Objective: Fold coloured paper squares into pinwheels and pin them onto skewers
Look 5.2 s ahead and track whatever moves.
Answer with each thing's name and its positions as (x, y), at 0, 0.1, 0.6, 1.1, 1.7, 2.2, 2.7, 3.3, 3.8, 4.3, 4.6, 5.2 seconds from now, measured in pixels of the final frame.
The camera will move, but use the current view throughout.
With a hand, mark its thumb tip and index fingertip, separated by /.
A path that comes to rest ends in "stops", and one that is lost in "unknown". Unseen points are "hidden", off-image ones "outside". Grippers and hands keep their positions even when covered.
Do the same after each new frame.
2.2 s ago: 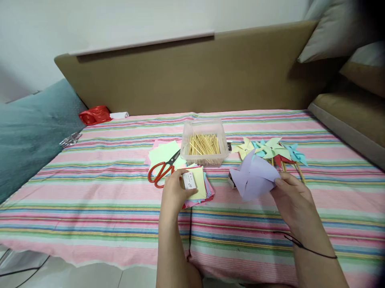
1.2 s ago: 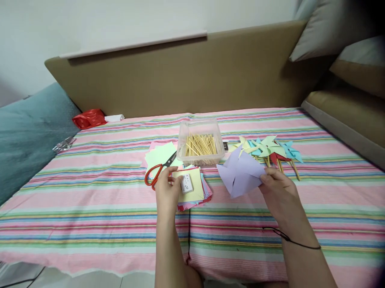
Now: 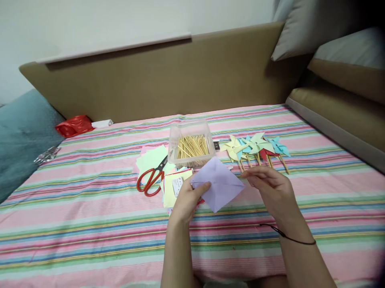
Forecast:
purple paper pinwheel: (218, 184) (218, 184) (217, 180) (216, 179) (216, 183) (218, 182) (215, 179) (216, 178) (216, 178) (212, 176) (204, 168) (210, 167)
left hand: (212, 182)/(212, 178) (213, 181)/(212, 176) (213, 175)/(212, 174) (211, 174)/(210, 173) (214, 179)/(212, 177) (219, 178)/(216, 176) (216, 175)/(210, 171) (217, 175)/(209, 169) (217, 177)/(208, 170) (213, 175)/(197, 168) (203, 168)/(191, 165) (209, 168)/(195, 167)
right hand: (249, 176)/(249, 172) (249, 176)/(250, 173) (240, 181)/(240, 175) (240, 182)/(237, 174) (227, 183)/(229, 184) (222, 181)/(228, 180) (222, 176)/(231, 160) (222, 177)/(228, 160) (220, 178)/(227, 161) (233, 167)/(236, 159) (236, 173)/(236, 172) (221, 177)/(221, 178)

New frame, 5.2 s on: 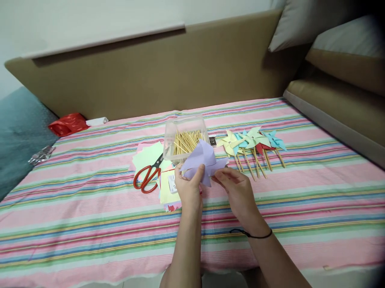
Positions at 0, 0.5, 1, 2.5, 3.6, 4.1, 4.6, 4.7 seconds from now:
purple paper pinwheel: (204, 163) (209, 163) (210, 164) (214, 178) (227, 164) (217, 165) stops
left hand: (204, 164)/(190, 164) (209, 165)/(193, 166) (212, 166)/(194, 166) (214, 177)/(200, 165) (206, 163)/(198, 161) (217, 167)/(198, 163) stops
right hand: (215, 172)/(216, 173) (215, 169)/(217, 172) (215, 169)/(218, 172) (223, 177)/(225, 168) (228, 166)/(240, 157) (221, 168)/(234, 158) stops

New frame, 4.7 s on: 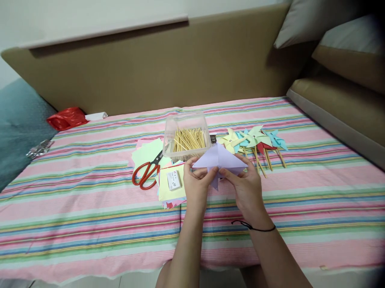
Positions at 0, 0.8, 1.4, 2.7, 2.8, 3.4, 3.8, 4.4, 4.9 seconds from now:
purple paper pinwheel: (218, 163) (216, 163) (216, 163) (216, 170) stops
left hand: (218, 166)/(199, 159) (216, 166)/(196, 160) (216, 166)/(196, 160) (214, 171)/(196, 160) (213, 172)/(196, 161) (217, 174)/(199, 162) stops
right hand: (220, 168)/(235, 154) (220, 168)/(234, 156) (220, 168)/(232, 156) (242, 164)/(235, 160) (237, 171)/(233, 170) (220, 175)/(222, 173) (219, 175)/(221, 173) (222, 172)/(224, 177) (218, 174)/(222, 175)

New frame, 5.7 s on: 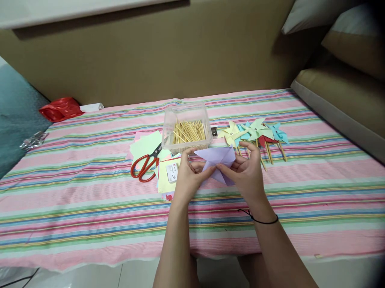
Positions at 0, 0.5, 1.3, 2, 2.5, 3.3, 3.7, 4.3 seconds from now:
purple paper pinwheel: (217, 163) (215, 161) (217, 163) (218, 181) (220, 178) (219, 182) (220, 181) (217, 176)
left hand: (217, 166)/(199, 152) (215, 164)/(196, 152) (218, 167)/(199, 153) (219, 167)/(209, 157) (223, 175)/(212, 161) (221, 181)/(214, 168) (222, 179)/(211, 166) (221, 173)/(202, 158)
right hand: (217, 164)/(238, 145) (219, 162)/(232, 148) (218, 166)/(231, 148) (220, 181)/(223, 160) (223, 177)/(225, 156) (221, 183)/(222, 162) (221, 182)/(222, 161) (218, 177)/(223, 153)

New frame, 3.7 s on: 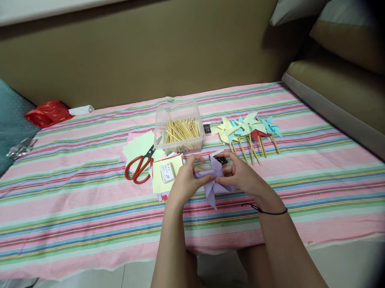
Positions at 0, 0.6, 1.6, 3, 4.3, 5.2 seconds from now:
purple paper pinwheel: (214, 178) (211, 174) (210, 160) (182, 153) (184, 155) (190, 153)
left hand: (216, 176)/(205, 164) (214, 170)/(195, 157) (209, 161)/(189, 158) (181, 155)/(163, 153) (181, 155)/(163, 151) (189, 154)/(170, 151)
right hand: (215, 180)/(216, 158) (212, 175)/(217, 151) (213, 162)/(221, 145) (221, 160)/(216, 164) (217, 161)/(213, 163) (227, 155)/(229, 154)

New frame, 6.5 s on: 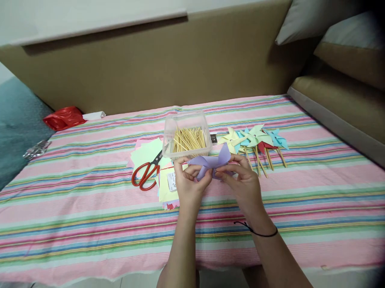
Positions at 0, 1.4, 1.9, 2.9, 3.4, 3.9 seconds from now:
purple paper pinwheel: (211, 164) (212, 164) (212, 164) (216, 168) (220, 170) (221, 171)
right hand: (215, 171)/(216, 170) (215, 170)/(216, 170) (218, 170)/(218, 170) (217, 172)/(236, 159) (219, 171)/(236, 162) (220, 171)/(237, 163)

